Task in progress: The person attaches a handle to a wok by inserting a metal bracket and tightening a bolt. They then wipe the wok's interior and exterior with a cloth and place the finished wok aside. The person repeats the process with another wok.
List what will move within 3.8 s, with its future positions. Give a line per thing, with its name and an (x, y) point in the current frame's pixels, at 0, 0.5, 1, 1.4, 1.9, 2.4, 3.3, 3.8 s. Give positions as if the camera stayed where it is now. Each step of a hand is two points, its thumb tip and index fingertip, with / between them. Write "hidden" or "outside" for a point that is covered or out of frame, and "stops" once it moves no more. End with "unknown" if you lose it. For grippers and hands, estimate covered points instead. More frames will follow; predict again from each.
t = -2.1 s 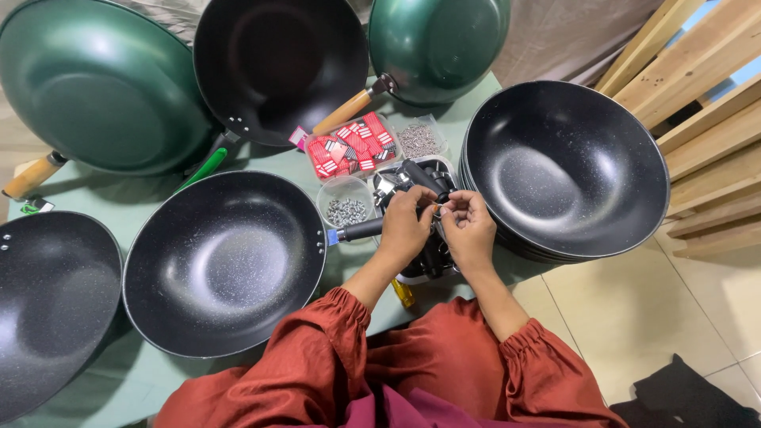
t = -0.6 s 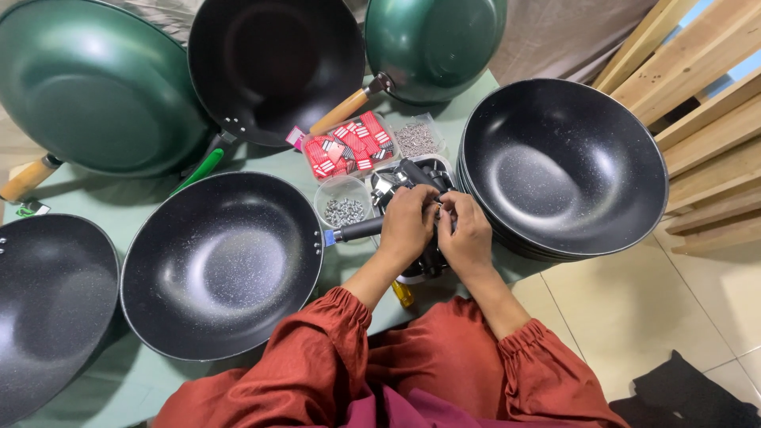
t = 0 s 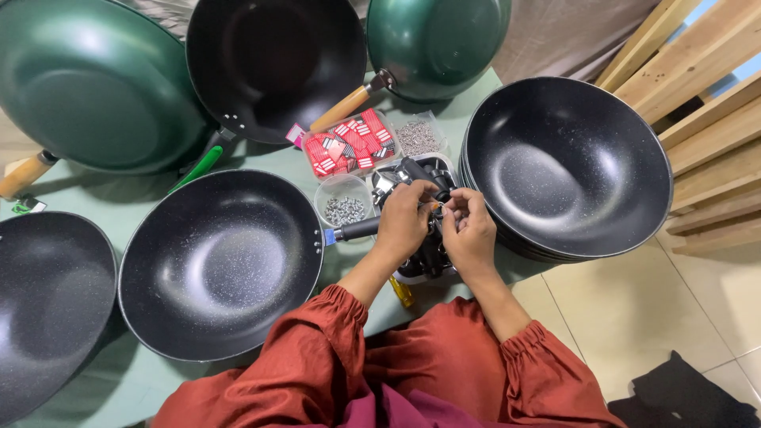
right hand: (447, 211)/(454, 197) (444, 210)/(451, 198) (445, 209)/(453, 201) (447, 210)/(463, 199) (443, 212)/(441, 208) (444, 207)/(441, 210) (447, 210)/(443, 206) (444, 210)/(445, 202)

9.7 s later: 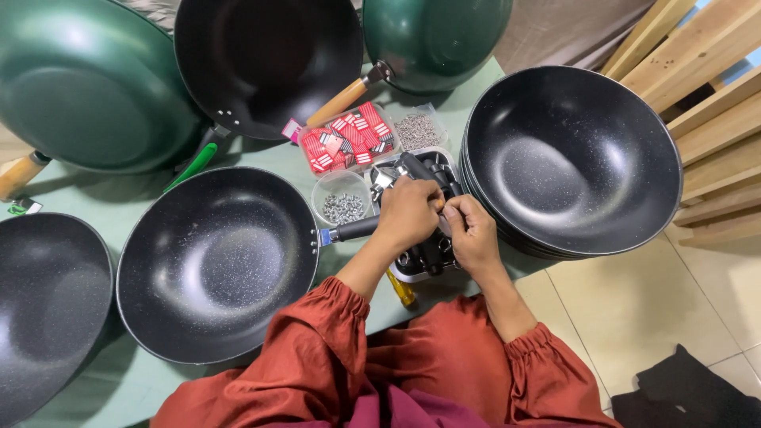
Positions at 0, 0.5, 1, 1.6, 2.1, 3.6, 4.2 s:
left hand: (439, 204)/(438, 208) (439, 202)/(439, 208) (439, 202)/(442, 209) (439, 200)/(440, 210) (439, 202)/(441, 211) (303, 330)/(291, 291) (287, 315)/(291, 307)
right hand: (447, 206)/(443, 214) (449, 204)/(445, 213) (451, 206)/(445, 213) (449, 205)/(445, 215) (449, 205)/(445, 211) (306, 326)/(319, 291) (343, 320)/(343, 316)

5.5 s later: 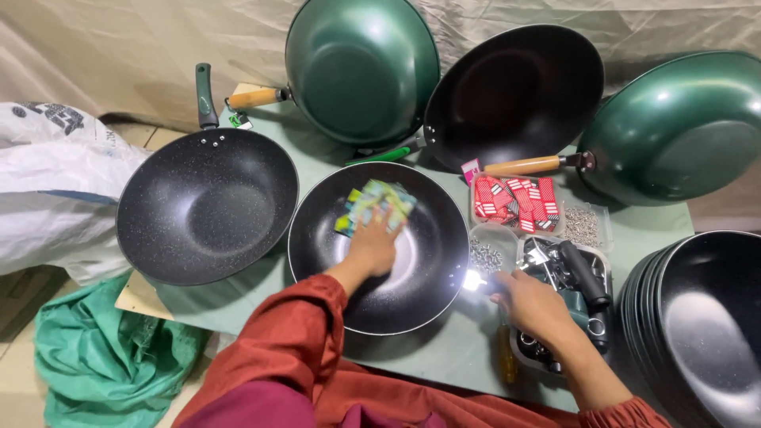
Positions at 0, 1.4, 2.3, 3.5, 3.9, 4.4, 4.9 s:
green and yellow patterned cloth: (377, 207) (347, 185) (374, 280) (492, 255) (436, 297) (453, 298) (419, 219)
left hand: (391, 243)/(402, 223) (332, 190)/(342, 160) (378, 305)/(366, 270) (477, 277)/(484, 244) (441, 323)/(423, 305) (450, 321)/(441, 295) (422, 246)/(410, 214)
right hand: (494, 295)/(497, 289) (496, 288)/(490, 273) (502, 279)/(501, 270) (562, 297)/(551, 275) (555, 293)/(550, 271) stops

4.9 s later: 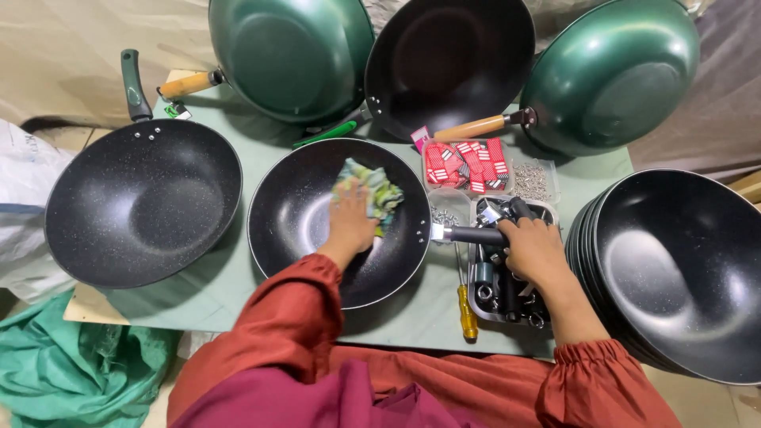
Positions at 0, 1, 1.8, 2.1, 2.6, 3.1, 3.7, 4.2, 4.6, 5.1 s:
green and yellow patterned cloth: (372, 193) (405, 200) (301, 167) (285, 188) (317, 276) (373, 236) (437, 235) (441, 220) (485, 221) (579, 220)
left hand: (379, 219)/(363, 189) (414, 228)/(417, 192) (293, 164)/(291, 145) (277, 195)/(271, 169) (327, 287)/(315, 279) (378, 251)/(375, 225) (436, 260)/(437, 225) (438, 232)/(445, 215) (485, 238)/(495, 213) (586, 242)/(603, 213)
right hand: (509, 250)/(503, 230) (519, 250)/(505, 227) (492, 245)/(506, 230) (496, 245)/(509, 231) (498, 244)/(508, 231) (509, 248)/(513, 230) (523, 251)/(526, 232) (528, 257)/(542, 217) (530, 237)/(553, 211) (623, 231)/(573, 207)

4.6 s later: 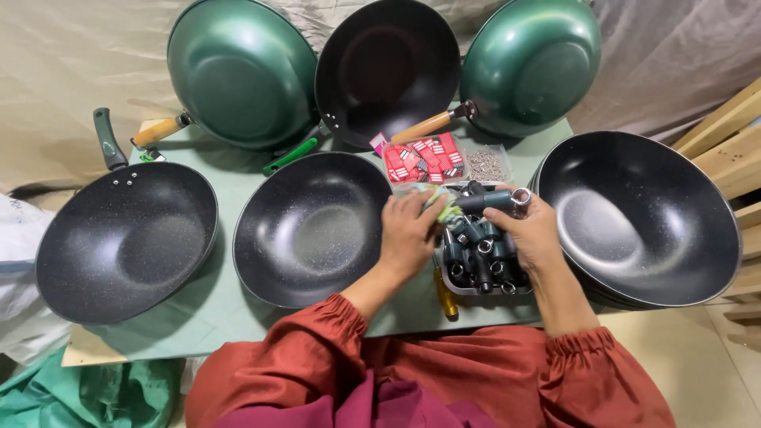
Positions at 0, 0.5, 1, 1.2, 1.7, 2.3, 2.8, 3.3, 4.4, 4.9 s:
black speckled wok with dark ring-tipped handle: (315, 229) (315, 230) (308, 233) (308, 231) (310, 232) (305, 236) (311, 229) (320, 232) (330, 240) (329, 244)
green and yellow patterned cloth: (440, 207) (519, 188) (435, 204) (476, 201) (471, 204) (379, 273) (400, 209) (325, 177) (362, 313) (389, 228)
small paper hang tag: hidden hidden (481, 232) (486, 229) (484, 230) (480, 232) (486, 224) (491, 219) (498, 224) (497, 224)
left hand: (444, 223)/(447, 198) (530, 207)/(536, 177) (440, 223)/(432, 193) (480, 222)/(471, 191) (467, 220)/(466, 193) (365, 300)/(366, 264) (399, 217)/(403, 193) (315, 178)/(304, 165) (342, 321)/(330, 322) (373, 239)/(382, 205)
right hand: (481, 213)/(498, 186) (560, 191)/(516, 179) (531, 186)/(495, 184) (521, 187)/(496, 184) (500, 195)/(500, 187) (493, 208)/(495, 191) (501, 202)/(506, 189) (515, 194)/(521, 184) (526, 194)/(536, 185) (526, 197)/(533, 186)

